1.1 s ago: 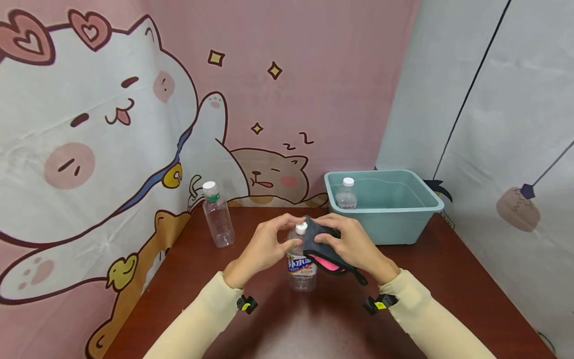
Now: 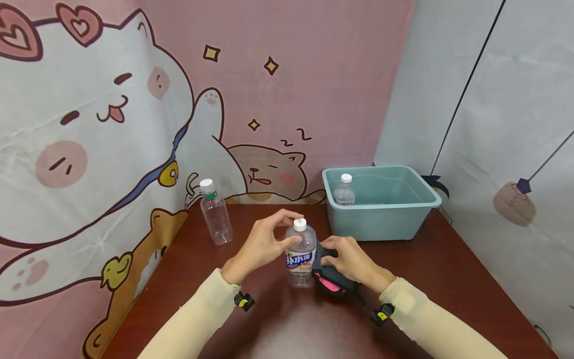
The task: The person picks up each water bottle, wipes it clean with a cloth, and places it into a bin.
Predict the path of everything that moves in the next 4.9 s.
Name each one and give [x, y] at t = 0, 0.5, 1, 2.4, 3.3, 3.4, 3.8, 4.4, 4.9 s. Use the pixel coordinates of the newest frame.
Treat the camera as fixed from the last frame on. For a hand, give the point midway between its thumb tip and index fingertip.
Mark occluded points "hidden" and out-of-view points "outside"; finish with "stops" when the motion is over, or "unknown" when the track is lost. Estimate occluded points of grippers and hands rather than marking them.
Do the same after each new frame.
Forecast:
dark grey and pink cloth: [333, 271] [334, 284] [334, 281] [327, 250] [334, 271] [335, 272] [336, 284] [336, 282] [335, 264]
right hand: [324, 255] [325, 268] [325, 262] [319, 231] [326, 254] [326, 257] [325, 269] [326, 265] [327, 247]

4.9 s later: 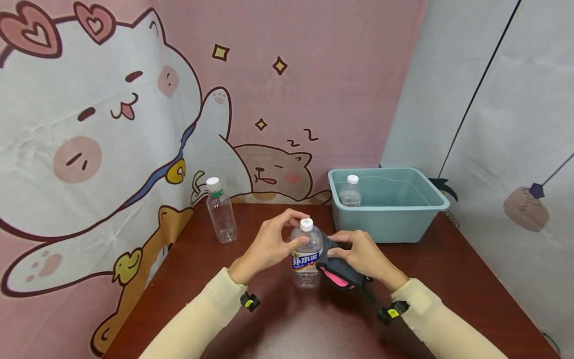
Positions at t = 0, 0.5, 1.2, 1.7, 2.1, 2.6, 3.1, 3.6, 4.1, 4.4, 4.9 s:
dark grey and pink cloth: [340, 265] [333, 249] [337, 254] [341, 270] [340, 283] [341, 284] [339, 272] [336, 251] [333, 249] [333, 249] [343, 246]
right hand: [332, 247] [324, 231] [330, 236] [331, 252] [330, 265] [330, 265] [331, 252] [326, 232] [324, 230] [325, 230] [338, 224]

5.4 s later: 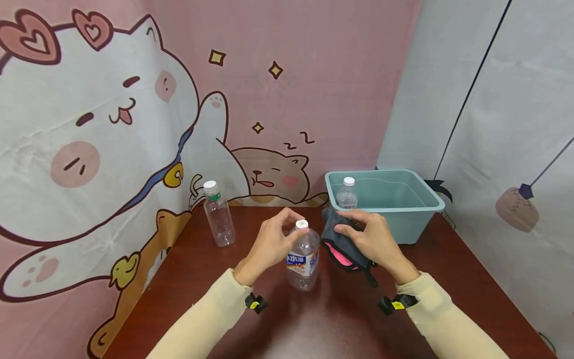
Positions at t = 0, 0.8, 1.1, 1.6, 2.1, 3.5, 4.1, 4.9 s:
dark grey and pink cloth: [343, 243] [331, 248] [332, 250] [336, 271] [336, 286] [335, 259] [329, 250] [335, 257]
right hand: [342, 221] [324, 228] [321, 233] [329, 253] [327, 270] [327, 239] [320, 231] [328, 241]

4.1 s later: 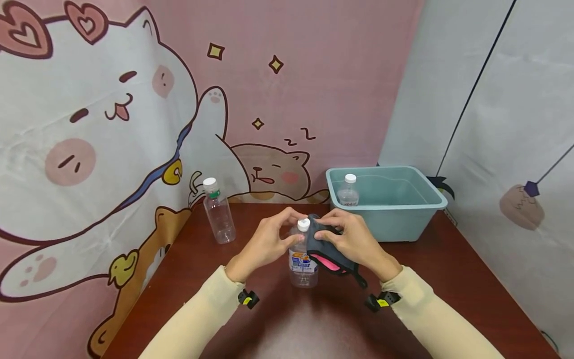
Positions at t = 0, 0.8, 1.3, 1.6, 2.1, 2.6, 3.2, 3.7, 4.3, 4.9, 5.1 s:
dark grey and pink cloth: [330, 248] [337, 256] [337, 272] [338, 282] [338, 285] [336, 283] [336, 274] [334, 255] [330, 249] [332, 250] [335, 253]
right hand: [321, 229] [329, 239] [330, 255] [329, 264] [329, 268] [328, 264] [329, 254] [326, 234] [320, 229] [323, 231] [326, 234]

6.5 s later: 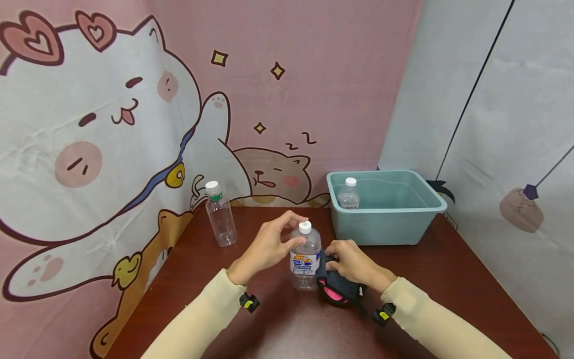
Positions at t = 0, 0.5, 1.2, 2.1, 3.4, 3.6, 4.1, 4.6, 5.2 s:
dark grey and pink cloth: [339, 280] [338, 287] [339, 286] [338, 273] [331, 250] [330, 250] [330, 251] [332, 250] [337, 251]
right hand: [330, 263] [330, 271] [330, 266] [331, 253] [321, 228] [321, 228] [322, 232] [322, 232] [331, 230]

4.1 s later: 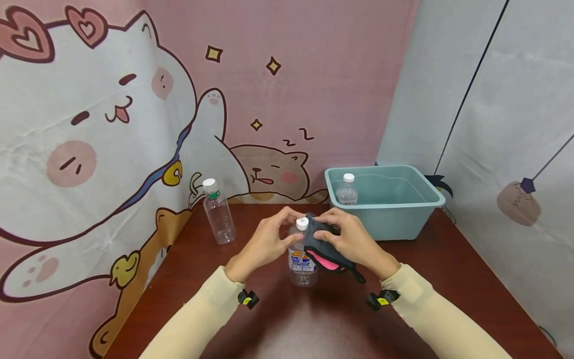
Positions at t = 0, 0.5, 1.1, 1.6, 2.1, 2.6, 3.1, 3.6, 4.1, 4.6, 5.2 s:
clear water bottle with blue and white label: [302, 254] [302, 255] [303, 255] [304, 247] [305, 225] [324, 191] [362, 163] [383, 177] [381, 189] [376, 195] [372, 193]
dark grey and pink cloth: [328, 247] [330, 247] [335, 248] [345, 249] [354, 258] [359, 262] [363, 266] [366, 266] [374, 265] stops
left hand: [310, 229] [310, 229] [314, 227] [313, 218] [311, 192] [326, 156] [355, 138] [392, 151] [396, 170] [389, 182] [381, 181]
right hand: [319, 229] [320, 229] [329, 227] [340, 229] [349, 237] [355, 242] [358, 246] [361, 247] [370, 245] stops

